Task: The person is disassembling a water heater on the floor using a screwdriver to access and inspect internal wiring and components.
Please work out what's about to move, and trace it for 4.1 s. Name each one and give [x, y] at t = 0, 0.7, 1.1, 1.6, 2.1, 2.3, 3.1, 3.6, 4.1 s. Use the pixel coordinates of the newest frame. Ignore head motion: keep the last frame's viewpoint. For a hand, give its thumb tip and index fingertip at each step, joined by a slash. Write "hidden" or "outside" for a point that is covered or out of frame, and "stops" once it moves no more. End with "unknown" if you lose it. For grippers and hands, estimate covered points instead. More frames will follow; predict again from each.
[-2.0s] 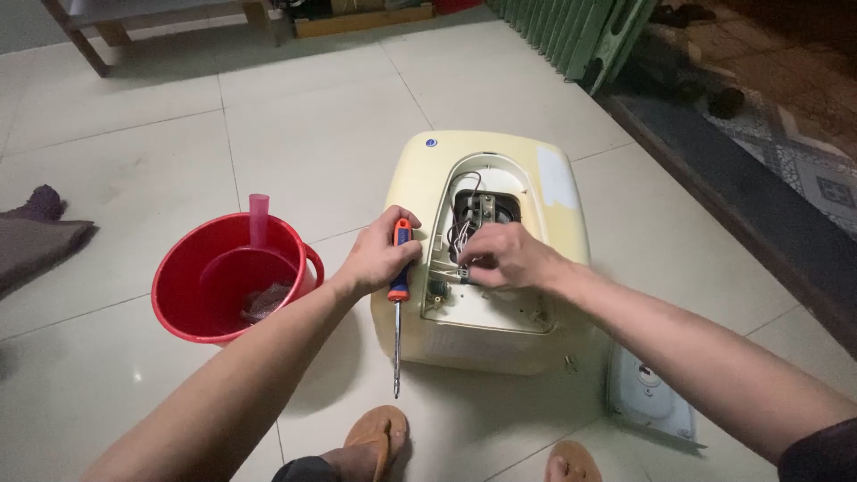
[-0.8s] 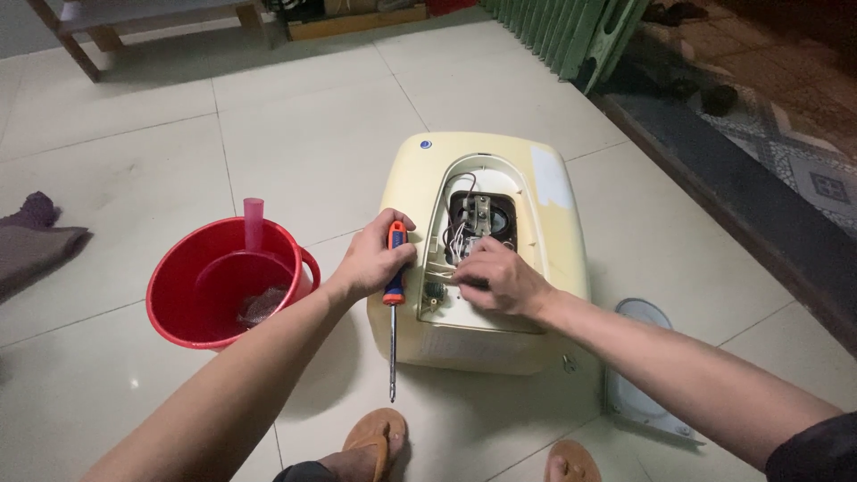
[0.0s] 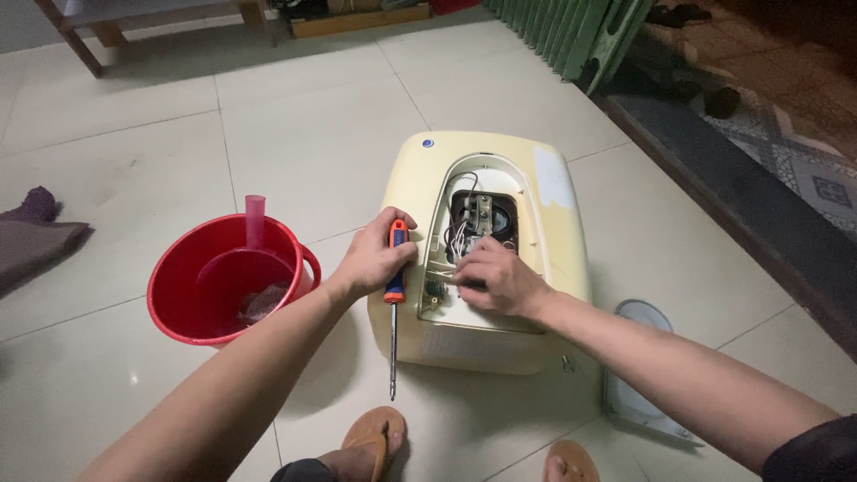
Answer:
right hand: [456, 288]/[457, 284] [461, 271]/[456, 268] [457, 277]/[452, 272] [457, 276]/[455, 270] [456, 279]/[455, 275] stops

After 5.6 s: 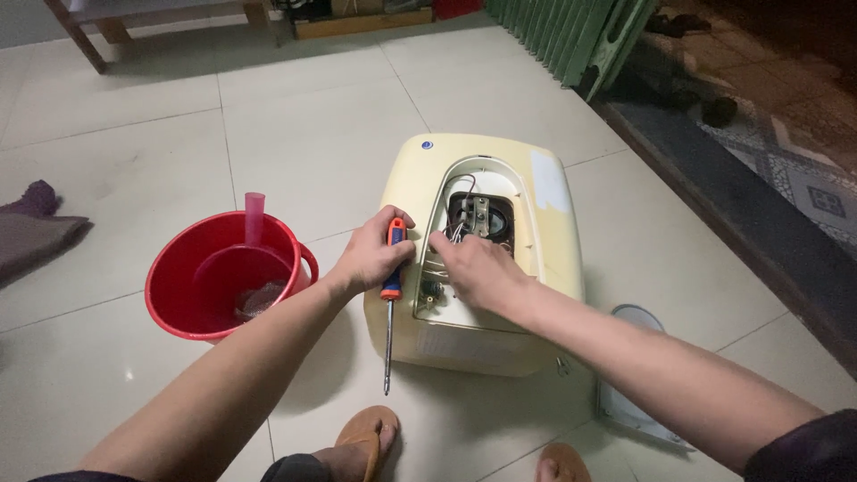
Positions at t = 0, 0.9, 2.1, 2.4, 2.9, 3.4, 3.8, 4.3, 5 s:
right hand: [468, 269]/[440, 253] [462, 271]/[438, 252] [459, 274]/[452, 266] [458, 273]/[454, 269] [458, 274]/[456, 269] [458, 278]/[453, 269] [461, 274]/[459, 261] [457, 281]/[452, 265] [467, 249]/[481, 220]

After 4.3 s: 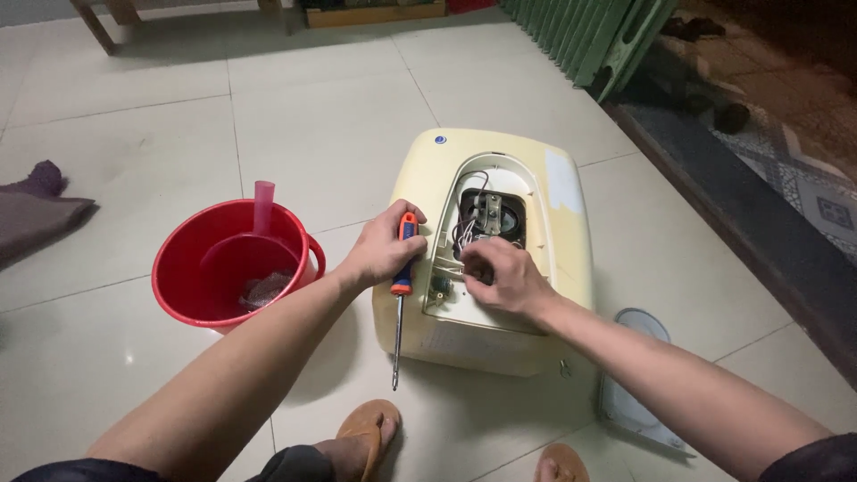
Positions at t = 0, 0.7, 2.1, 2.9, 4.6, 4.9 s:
orange and blue screwdriver: [403, 273] [401, 275] [395, 283] [395, 281] hidden [473, 142]
left hand: [425, 248]/[424, 223] [425, 250]/[424, 224] [400, 252]/[397, 230] [401, 250]/[397, 227] unknown
right hand: [466, 278]/[462, 262] [479, 246]/[494, 217] [475, 260]/[473, 245] [473, 261]/[473, 244] [466, 270]/[464, 259] [466, 274]/[464, 261]

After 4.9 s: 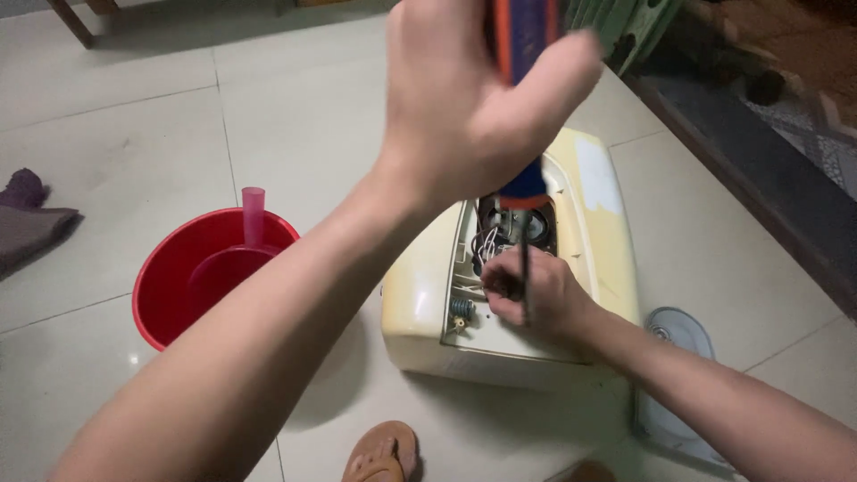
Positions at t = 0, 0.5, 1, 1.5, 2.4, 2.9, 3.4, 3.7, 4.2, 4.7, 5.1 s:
orange and blue screwdriver: [524, 167] [526, 175] [533, 184] [548, 184] [529, 220] [524, 211] [523, 207] [522, 199] [523, 202] [530, 205] [522, 210]
left hand: [574, 45]/[500, 54] [540, 179]/[568, 94] [549, 190]/[571, 117] [562, 192]/[586, 117] [553, 215]/[557, 167] [551, 206]/[551, 161] [551, 203]/[549, 155] [550, 195]/[544, 145] [551, 199]/[546, 150] [560, 200]/[552, 151] [554, 214]/[544, 163]
right hand: [491, 298]/[489, 285] [496, 292]/[499, 277] [487, 294]/[483, 268] [490, 292]/[484, 272] [489, 296]/[489, 272] [485, 297]/[492, 272] [489, 295]/[495, 271] [489, 297]/[492, 268] [488, 294]/[492, 267] [487, 293]/[490, 269] [484, 294]/[487, 278]

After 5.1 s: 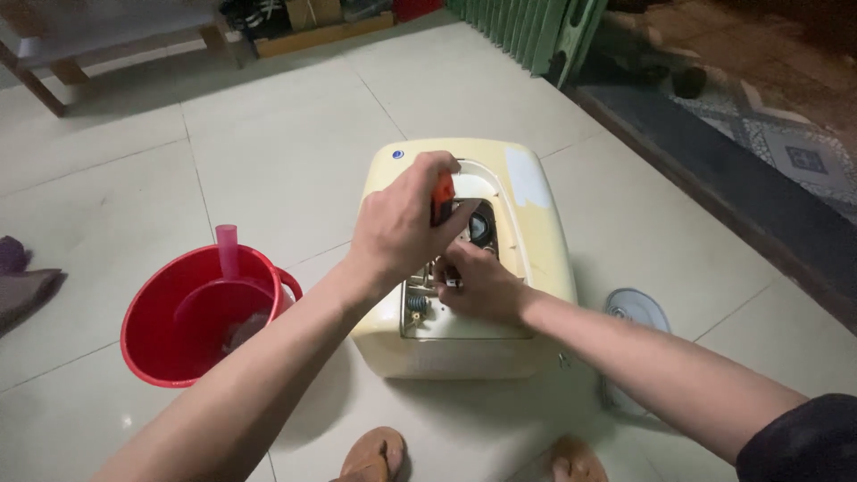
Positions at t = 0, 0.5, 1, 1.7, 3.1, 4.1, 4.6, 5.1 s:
orange and blue screwdriver: [442, 208] [407, 188] [400, 174] [402, 170] [432, 182] [455, 203] stops
left hand: [469, 208]/[451, 168] [438, 182]/[407, 144] [429, 162]/[396, 133] [435, 155]/[400, 126] [462, 173]/[435, 135] [483, 201]/[466, 160] [483, 200]/[466, 163] [476, 198]/[457, 161]
right hand: [437, 288]/[438, 275] [429, 293]/[434, 284] [427, 296]/[429, 275] [428, 283]/[433, 274] [435, 281]/[429, 268] [423, 289]/[433, 277] stops

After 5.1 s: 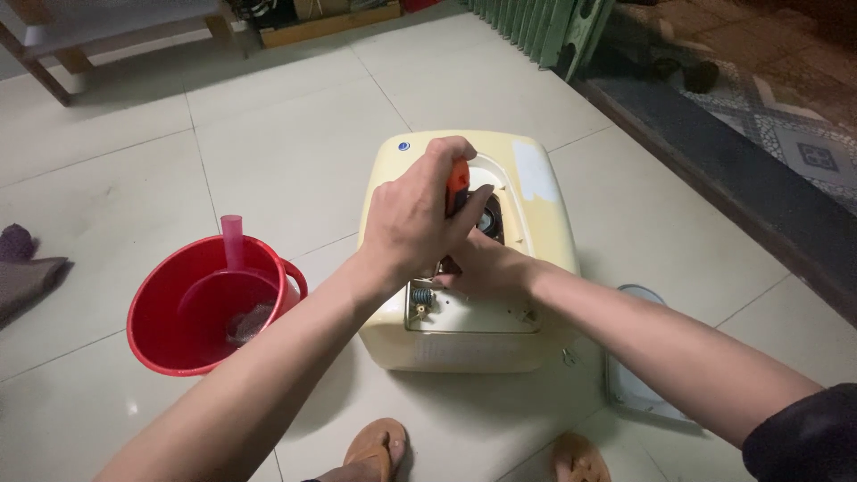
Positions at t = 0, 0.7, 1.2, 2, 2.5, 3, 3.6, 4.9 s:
orange and blue screwdriver: [457, 195] [444, 194] [450, 192] [428, 182] [425, 156] [415, 130] [401, 153] [420, 175]
left hand: [485, 190]/[466, 151] [473, 187]/[451, 148] [477, 185]/[455, 148] [458, 172]/[429, 137] [463, 141]/[424, 106] [462, 112]/[410, 73] [442, 141]/[399, 105] [457, 168]/[422, 130]
right hand: [429, 281]/[439, 270] [453, 284]/[453, 274] [438, 285]/[444, 276] [456, 274]/[445, 261] [456, 261]/[431, 222] [463, 240]/[459, 188] [453, 262]/[444, 239] [444, 273]/[449, 262]

